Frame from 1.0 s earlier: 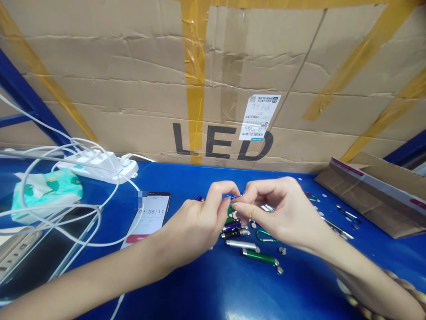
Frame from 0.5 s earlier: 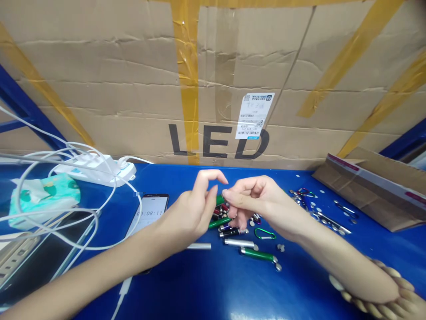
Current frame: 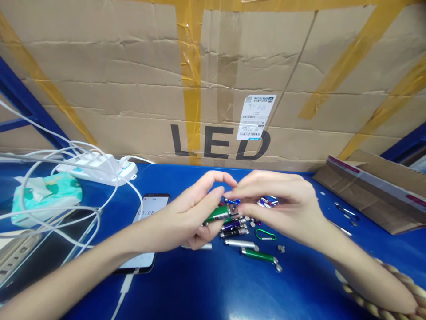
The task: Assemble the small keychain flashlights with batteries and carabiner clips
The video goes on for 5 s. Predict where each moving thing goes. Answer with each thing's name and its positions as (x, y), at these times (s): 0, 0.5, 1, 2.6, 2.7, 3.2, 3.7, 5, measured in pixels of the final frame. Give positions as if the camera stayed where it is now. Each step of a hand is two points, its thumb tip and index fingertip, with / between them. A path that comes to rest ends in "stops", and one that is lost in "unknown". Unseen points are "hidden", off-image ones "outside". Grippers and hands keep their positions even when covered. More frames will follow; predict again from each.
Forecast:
green keychain flashlight: (218, 214) (220, 221) (220, 207) hidden (211, 271) (216, 276) (213, 271) (193, 201)
green carabiner clip: (266, 235) (266, 235) (266, 235) (248, 258) (246, 263) (251, 264) (244, 213) (234, 206)
left hand: (228, 185)/(236, 195) (229, 192)/(236, 204) (223, 184)/(229, 191) unknown
right hand: (233, 210)/(224, 201) (237, 215)/(234, 224) (231, 203)/(233, 206) (254, 261)/(252, 260) (254, 262)/(249, 260) (250, 267)/(240, 256) (239, 211)/(233, 224) (233, 208)/(228, 199)

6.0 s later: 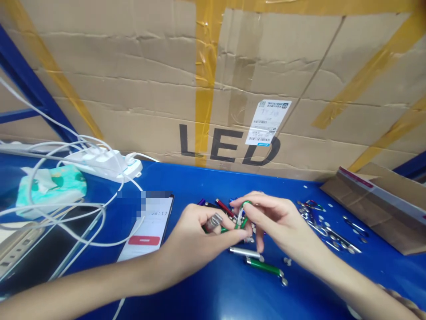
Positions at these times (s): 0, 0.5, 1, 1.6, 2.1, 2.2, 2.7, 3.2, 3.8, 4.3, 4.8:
green keychain flashlight: (212, 224) (204, 230) (200, 228) (204, 273) (201, 241) (199, 224) (202, 213) (206, 218) (202, 208) (199, 213) (200, 226)
green carabiner clip: (242, 217) (265, 253) (247, 228) (252, 235) (258, 225) (256, 222) (258, 220) (250, 234) (230, 206) (236, 210) (233, 217)
left hand: (246, 228)/(239, 245) (245, 239)/(247, 238) (229, 216)/(237, 222) (219, 228)/(234, 232) (228, 219)/(236, 222) (234, 217)/(237, 227) (237, 215)/(244, 213) (236, 216)/(238, 224) (224, 205)/(228, 204) (228, 207)/(233, 208) (225, 210)/(239, 214)
right hand: (242, 203)/(233, 210) (242, 227)/(227, 218) (251, 224)/(235, 249) (249, 247)/(225, 227) (252, 234)/(235, 220) (252, 228)/(237, 222) (257, 201)/(240, 205) (236, 222)/(219, 208) (238, 209)/(222, 214) (243, 211)/(228, 206) (240, 221)/(223, 208)

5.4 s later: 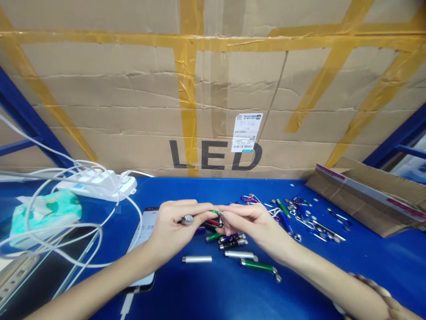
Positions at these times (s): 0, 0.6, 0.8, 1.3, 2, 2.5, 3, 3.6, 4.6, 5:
green keychain flashlight: (187, 220) (203, 252) (202, 243) (190, 225) (195, 240) (196, 223) (210, 229) (201, 217) (207, 229) (215, 244)
green carabiner clip: (218, 216) (226, 211) (223, 200) (220, 209) (221, 221) (224, 211) (222, 209) (222, 224) (228, 202) (227, 219)
left hand: (214, 209)/(223, 213) (221, 226)/(224, 230) (225, 224)/(228, 222) (209, 214)/(216, 211) (207, 218)/(217, 215) (218, 218)/(220, 210) (229, 232)/(223, 228) (222, 215)/(216, 228) (223, 233)/(215, 216) (234, 259)/(227, 227)
right hand: (222, 214)/(209, 210) (220, 213)/(206, 212) (226, 203)/(212, 205) (225, 215)/(217, 211) (222, 222)/(220, 241) (227, 210)/(214, 212) (228, 211)/(215, 208) (221, 229)/(204, 231) (232, 207)/(223, 214) (238, 220)/(224, 210)

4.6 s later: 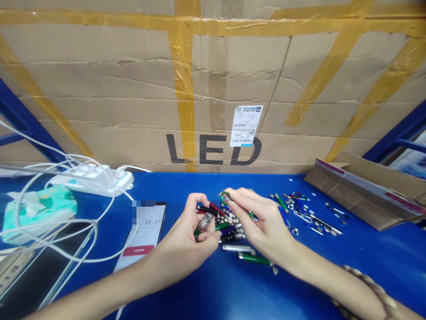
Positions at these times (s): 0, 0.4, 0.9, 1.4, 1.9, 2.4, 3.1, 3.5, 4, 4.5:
green keychain flashlight: (203, 225) (212, 239) (209, 251) (212, 251) (206, 240) (205, 222) (197, 181) (198, 189) (194, 189) (194, 189)
green carabiner clip: (225, 197) (224, 214) (217, 229) (213, 233) (217, 227) (215, 210) (207, 194) (205, 189) (210, 191) (210, 191)
silver flashlight body: (196, 255) (196, 255) (196, 255) (196, 255) (196, 255) (196, 255) (196, 255) (196, 255) (196, 255) (200, 244)
left hand: (220, 229)/(212, 211) (231, 255)/(224, 222) (218, 297)/(236, 252) (223, 294)/(214, 261) (221, 269)/(226, 226) (221, 238)/(219, 202) (203, 186)/(203, 179) (203, 194)/(205, 186) (215, 248)/(205, 234) (203, 245)/(205, 245)
right hand: (229, 203)/(221, 210) (236, 215)/(221, 206) (232, 227)/(214, 222) (232, 234)/(212, 228) (226, 229)/(213, 228) (219, 217)/(203, 197) (228, 185)/(222, 183) (248, 198)/(242, 197) (259, 220)/(251, 220) (266, 229)/(262, 225)

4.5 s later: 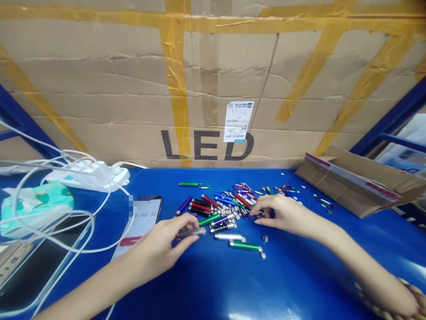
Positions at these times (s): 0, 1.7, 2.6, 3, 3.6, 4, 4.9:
silver flashlight body: (192, 232) (200, 248) (205, 259) (205, 264) (208, 266) (204, 256) (204, 257)
silver button battery: hidden (239, 212) (212, 249) (212, 263) (210, 269) hidden hidden
left hand: (195, 233)/(197, 233) (201, 252)/(206, 253) (204, 265)/(211, 263) (204, 271)/(213, 268) (198, 269)/(213, 263) (203, 261)/(210, 256) (200, 258)/(211, 256)
right hand: (256, 218)/(252, 215) (241, 213)/(238, 211) (223, 251)/(213, 247) (218, 268)/(210, 267) (211, 267)/(213, 270) (213, 250)/(211, 247) (215, 260)/(209, 260)

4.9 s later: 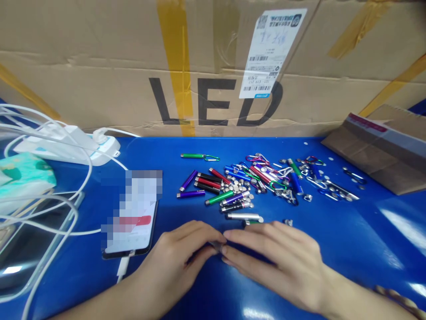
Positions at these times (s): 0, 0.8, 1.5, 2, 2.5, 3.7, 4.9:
silver flashlight body: (218, 246) (212, 238) (222, 253) (219, 253) (213, 241) (213, 239) (215, 243)
silver button battery: hidden (253, 196) (230, 254) (226, 253) (218, 242) (217, 239) (219, 243)
left hand: (213, 245)/(228, 246) (212, 238)/(220, 237) (219, 256)/(229, 251) (218, 258)/(230, 253) (212, 244)/(221, 239) (214, 242)/(218, 238) (215, 244)/(220, 242)
right hand: (237, 257)/(228, 254) (257, 199)/(252, 193) (236, 258)/(230, 247) (235, 256)/(228, 252) (286, 212)/(278, 207) (282, 222)/(273, 213) (263, 210)/(260, 208)

